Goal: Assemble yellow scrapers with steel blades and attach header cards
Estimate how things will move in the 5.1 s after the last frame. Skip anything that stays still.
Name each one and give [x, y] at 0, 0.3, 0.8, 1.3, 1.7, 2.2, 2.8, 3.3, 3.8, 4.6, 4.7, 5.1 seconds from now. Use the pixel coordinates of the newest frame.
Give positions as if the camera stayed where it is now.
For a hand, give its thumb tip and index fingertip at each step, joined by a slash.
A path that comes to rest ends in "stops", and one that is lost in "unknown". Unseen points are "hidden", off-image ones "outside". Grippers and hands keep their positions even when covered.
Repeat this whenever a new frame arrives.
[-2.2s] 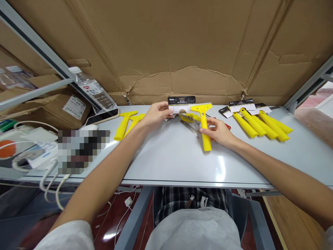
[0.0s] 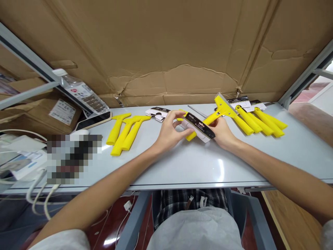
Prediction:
yellow scraper with fitted blade: [210, 119] [210, 117] [202, 106] [200, 115] [198, 116] [196, 121] [201, 130] [197, 147] [198, 150] [191, 147] stops
black and white header card: [198, 128] [196, 126] [192, 119] [195, 119] [194, 120] [194, 117] [208, 105] [192, 121] [186, 128] stops
left hand: [194, 129]/[186, 116] [196, 130]/[192, 125] [193, 125]/[196, 125] [194, 135]/[198, 126] [196, 137]/[200, 124] [195, 138]/[200, 127] [194, 157]/[200, 148] [191, 123]/[190, 122] [185, 130]/[182, 127] [174, 139]/[173, 130] [176, 151]/[175, 139] [175, 151]/[175, 139]
right hand: [196, 124]/[203, 125] [197, 122]/[206, 121] [207, 120]/[200, 112] [202, 123]/[201, 116] [199, 124]/[200, 115] [202, 119]/[203, 119] [214, 107]/[222, 108] [197, 125]/[205, 115] [190, 142]/[190, 136] [203, 143]/[199, 135] [202, 150]/[202, 134] [202, 150]/[203, 133]

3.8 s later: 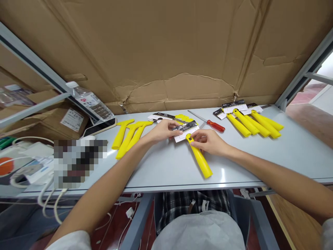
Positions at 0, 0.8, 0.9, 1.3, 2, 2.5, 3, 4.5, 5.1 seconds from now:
yellow scraper with fitted blade: [197, 152] [191, 150] [191, 150] [191, 150] [191, 150] [191, 152] [194, 150] [245, 120] [245, 120]
black and white header card: [186, 131] [188, 131] [188, 131] [188, 131] [188, 131] [186, 132] [185, 131] [234, 107] [234, 107]
left hand: [185, 134]/[182, 130] [174, 142]/[174, 134] [177, 154]/[176, 142] [176, 154]/[176, 142] [175, 155]/[175, 142] [175, 155]/[175, 142] [175, 156]/[174, 143] [162, 136]/[163, 134] unknown
right hand: [190, 144]/[189, 139] [202, 146]/[199, 138] [202, 152]/[201, 137] [202, 152]/[203, 136] [202, 153]/[204, 137] [185, 141]/[193, 134] [189, 138]/[190, 135] [208, 119]/[208, 119] [208, 118]/[209, 123]

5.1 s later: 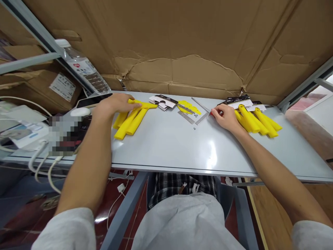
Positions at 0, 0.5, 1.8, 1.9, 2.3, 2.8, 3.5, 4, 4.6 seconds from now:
yellow scraper handle: [138, 119] hidden [184, 140] [184, 141] [179, 138] [180, 140] [186, 138] [186, 139] [191, 142]
right hand: [212, 110]/[212, 115] [211, 112]/[212, 116] [211, 114]/[210, 117] [211, 114]/[210, 117] [212, 114]/[210, 117] [211, 115]/[210, 117] [210, 118]/[205, 114] [206, 118]/[204, 121] [208, 115]/[203, 116]

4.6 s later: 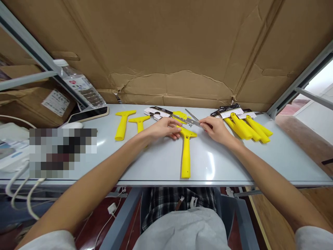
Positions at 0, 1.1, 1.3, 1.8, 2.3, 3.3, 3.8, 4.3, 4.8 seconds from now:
yellow scraper handle: [186, 151] [187, 152] [187, 152] [187, 153] [188, 154] [189, 156] [188, 156] [188, 152] [192, 147]
steel blade: [193, 122] [188, 126] [192, 135] [195, 135] [195, 137] [192, 135] [198, 126] [191, 123] [190, 124]
left hand: [184, 130]/[182, 127] [186, 130]/[186, 127] [186, 130]/[184, 128] [188, 130]/[185, 129] [188, 130]/[187, 131] [189, 131]/[186, 133] [190, 129]/[188, 132] [187, 125]/[185, 126] [185, 122]/[183, 121]
right hand: [201, 124]/[197, 125] [198, 130]/[195, 128] [201, 131]/[198, 131] [198, 130]/[196, 126] [195, 134]/[195, 124] [193, 134]/[192, 131] [198, 127]/[201, 125] [196, 125]/[198, 123] [195, 126]/[197, 126]

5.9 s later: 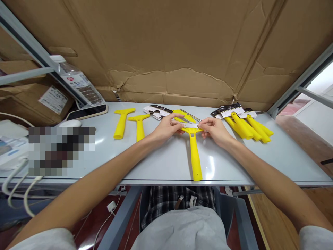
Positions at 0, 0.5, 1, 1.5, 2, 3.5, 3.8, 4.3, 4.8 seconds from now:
yellow plastic clamp plate: hidden hidden hidden hidden hidden [178, 118] [174, 122] [175, 117] [173, 122]
left hand: [185, 125]/[184, 117] [183, 124]/[184, 118] [185, 126]/[185, 120] [184, 126]/[185, 120] [185, 126]/[185, 120] [172, 119]/[174, 121] [171, 118]/[173, 118] [173, 119]/[174, 116] [173, 123]/[174, 120]

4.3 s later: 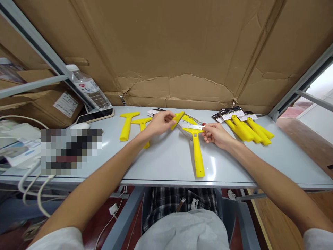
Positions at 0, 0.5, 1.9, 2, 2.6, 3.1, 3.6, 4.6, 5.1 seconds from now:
yellow plastic clamp plate: [177, 120] [175, 125] [174, 123] [173, 122] [178, 115] [179, 114] [188, 122] [191, 129] [190, 128]
steel blade: [179, 122] [177, 125] [173, 132] [171, 131] [171, 131] [171, 131] hidden hidden hidden
left hand: [176, 122]/[176, 119] [175, 126]/[176, 123] [176, 127]/[175, 124] [176, 127]/[175, 123] [175, 115]/[176, 120] [172, 106]/[170, 108] [183, 115]/[180, 118] [192, 130]/[191, 131] [190, 129]/[190, 127]

